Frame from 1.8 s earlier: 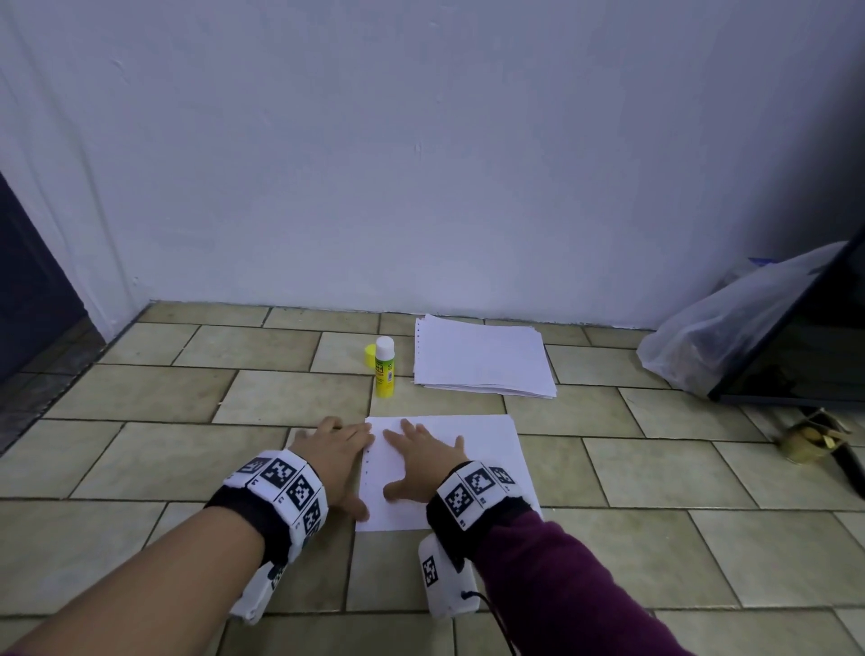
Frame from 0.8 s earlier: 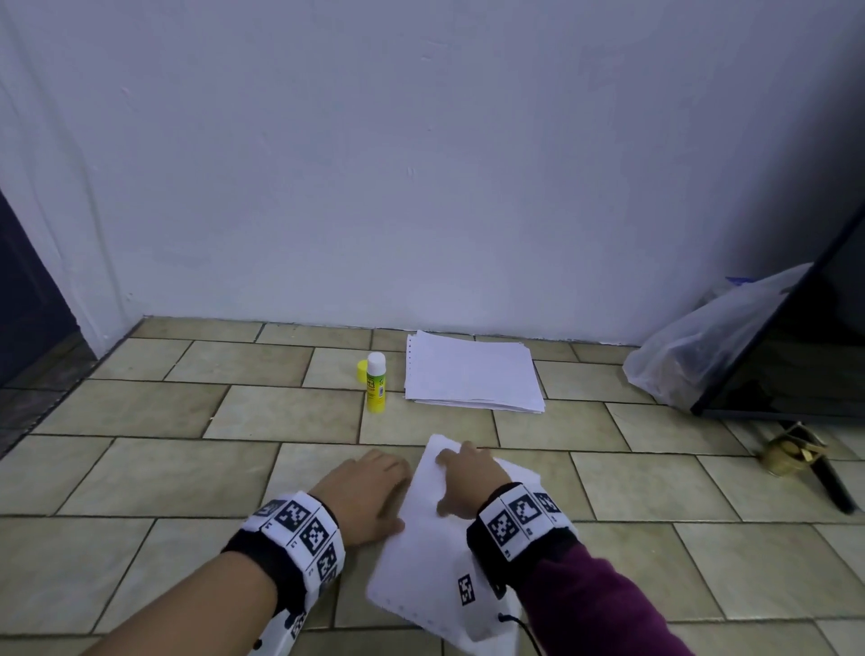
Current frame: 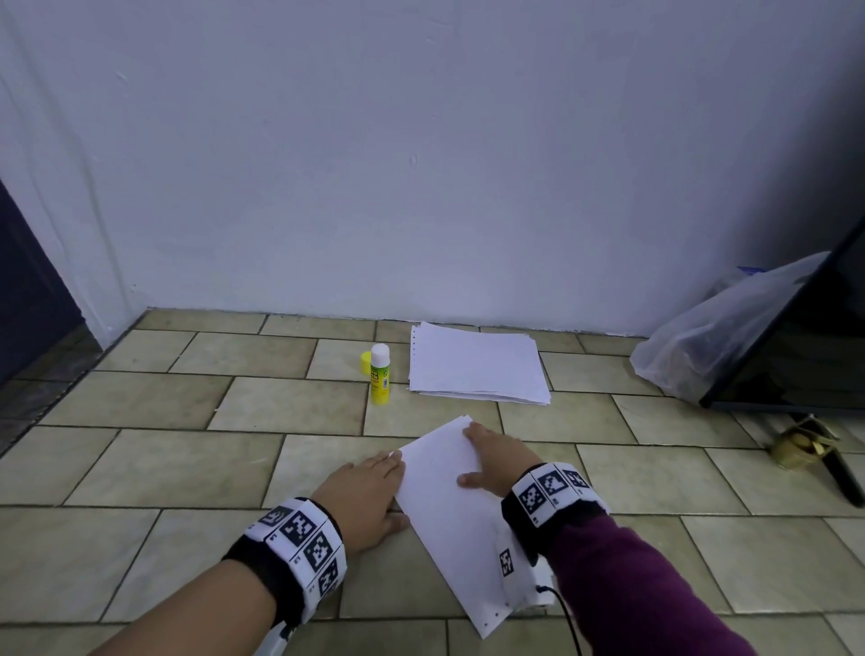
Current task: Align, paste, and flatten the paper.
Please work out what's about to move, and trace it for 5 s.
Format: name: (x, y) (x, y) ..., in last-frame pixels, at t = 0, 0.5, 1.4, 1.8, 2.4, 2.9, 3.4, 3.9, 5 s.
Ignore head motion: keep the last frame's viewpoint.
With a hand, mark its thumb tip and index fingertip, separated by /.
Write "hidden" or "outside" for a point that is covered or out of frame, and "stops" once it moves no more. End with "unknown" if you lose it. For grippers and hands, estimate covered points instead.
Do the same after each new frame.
white pasted paper sheet: (469, 517) (464, 486) (444, 528) (436, 513) (441, 513) (431, 510) (429, 508) (431, 495) (482, 357)
left hand: (410, 510)/(407, 454) (414, 537)/(397, 434) (420, 501)/(398, 454) (424, 538)/(398, 444) (402, 494)/(387, 463) (386, 532)/(383, 459) (376, 533)/(377, 448) (380, 532)/(368, 442) (361, 523)/(368, 427)
right hand: (455, 478)/(466, 427) (423, 486)/(402, 433) (445, 484)/(435, 450) (444, 487)/(424, 436) (468, 509)/(462, 461) (484, 570)/(499, 456) (487, 560)/(493, 442) (491, 518)/(492, 454) (548, 353)/(528, 351)

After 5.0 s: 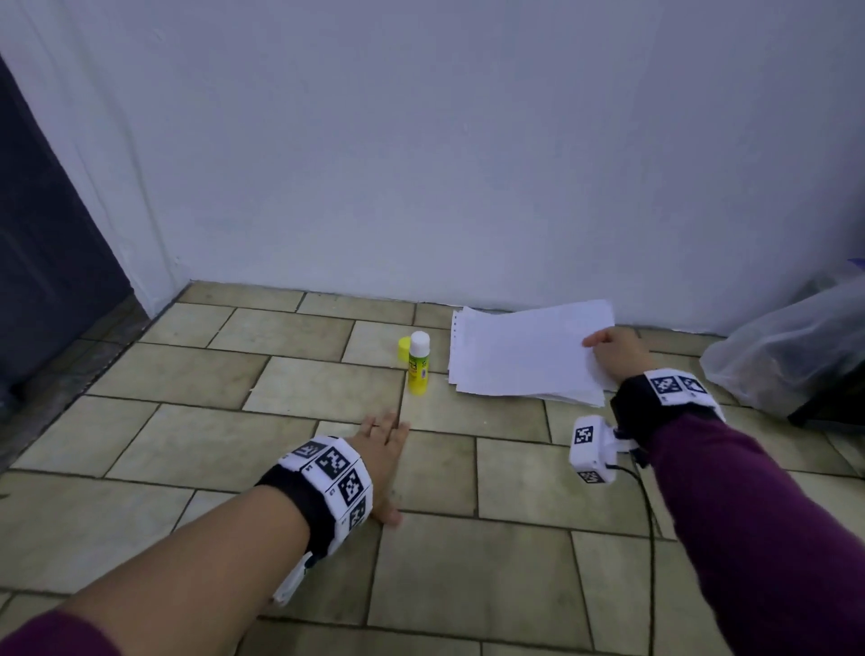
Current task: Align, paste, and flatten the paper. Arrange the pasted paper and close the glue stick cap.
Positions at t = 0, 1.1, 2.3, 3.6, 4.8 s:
stack of white paper: (520, 372) (518, 351) (548, 388) (469, 482) (463, 474)
left hand: (393, 520)/(404, 418) (389, 523)/(404, 420) (389, 522)/(402, 421) (408, 459)/(418, 451) (394, 471)/(404, 476)
right hand: (606, 350)/(583, 347) (551, 383)/(580, 365) (590, 414)/(577, 383) (527, 479)/(531, 483) (517, 494)/(520, 500)

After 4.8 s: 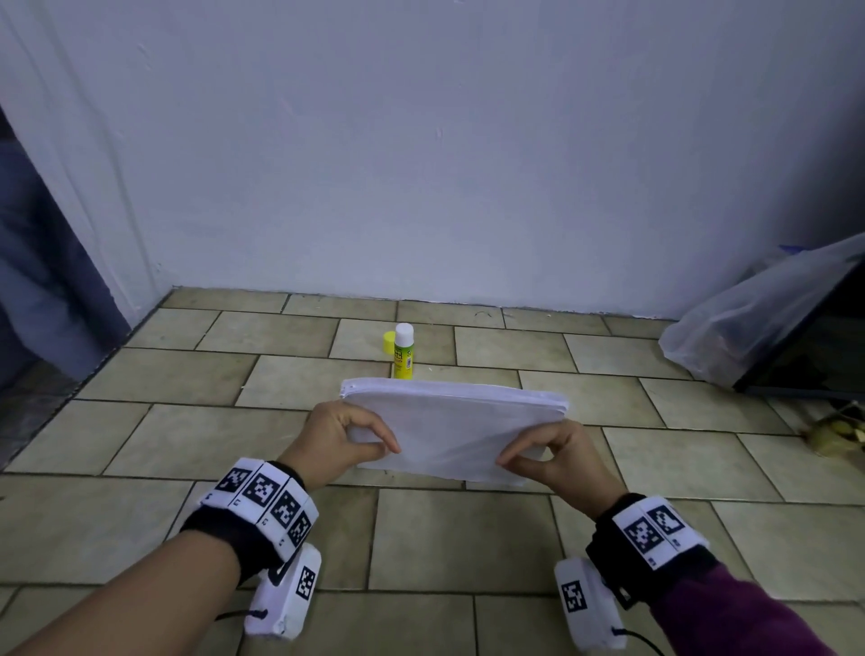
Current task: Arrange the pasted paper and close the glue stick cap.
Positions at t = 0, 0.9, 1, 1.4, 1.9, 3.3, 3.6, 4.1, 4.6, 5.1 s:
stack of white paper: (451, 430) (451, 428) (449, 421) (451, 427) (452, 427) (448, 466) (442, 465) stops
yellow glue stick: (403, 354) (403, 354) (403, 354) (403, 354) (403, 354) (403, 354) (403, 354) (403, 354) (404, 347) (409, 335)
left hand: (386, 450)/(396, 450) (371, 453)/(390, 469) (370, 443)/(389, 462) (378, 457)/(398, 454) (379, 462)/(397, 467) (388, 487)/(399, 448) (391, 482)/(401, 441) (388, 389)/(390, 380) (413, 355)/(403, 324) (416, 336)/(397, 293)
right hand: (499, 461)/(502, 464) (505, 457)/(495, 457) (506, 450)/(496, 448) (507, 457)/(496, 452) (509, 467)/(501, 469) (501, 470)/(485, 458) (458, 479)/(472, 424) (447, 497)/(456, 429) (453, 475)/(445, 420) (466, 459)/(459, 453)

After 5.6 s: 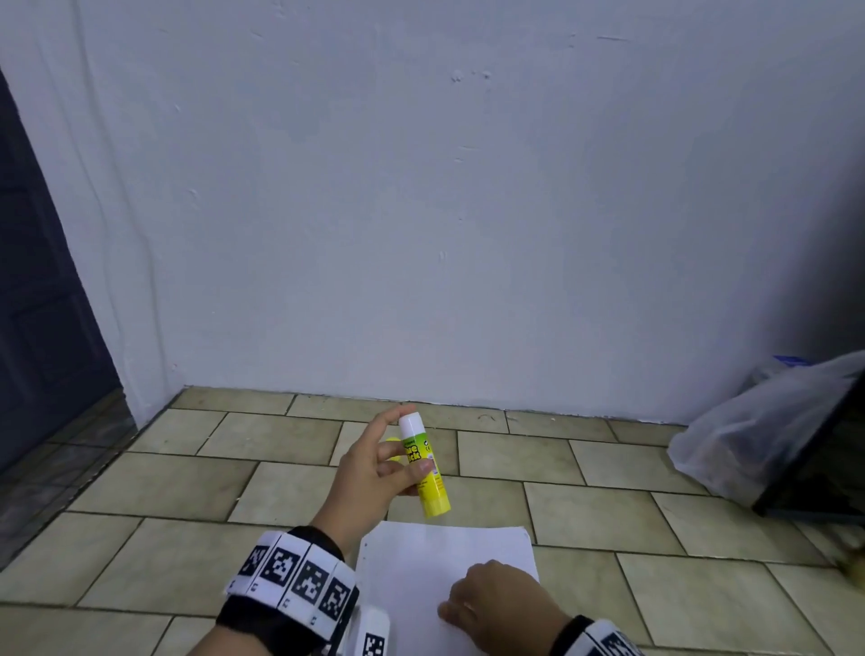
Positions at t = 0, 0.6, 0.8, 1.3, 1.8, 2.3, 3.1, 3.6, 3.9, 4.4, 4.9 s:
yellow glue stick: (424, 464) (442, 466) (445, 461) (438, 454) (439, 449) (413, 431) (378, 439) (394, 439) (424, 441) (436, 446) (436, 449)
yellow glue stick cap: (395, 442) (395, 442) (395, 442) hidden hidden hidden hidden (455, 417) (469, 419) (479, 430) (479, 435)
left hand: (432, 465)/(416, 413) (453, 467)/(428, 408) (451, 464)/(428, 407) (439, 455)/(418, 406) (437, 448)/(418, 401) (411, 431)/(393, 388) (396, 444)/(390, 422) (408, 446)/(409, 423) (439, 450)/(444, 425) (453, 461)/(457, 430) (452, 465)/(457, 435)
right hand: (441, 590)/(460, 593) (472, 494)/(451, 502) (472, 480)/(447, 494) (443, 500)/(463, 489) (454, 482)/(465, 478) (430, 474)/(446, 459) (411, 472)/(410, 464) (467, 423)/(453, 405) (478, 434)/(468, 408) (482, 450)/(475, 407) (472, 441)/(476, 403)

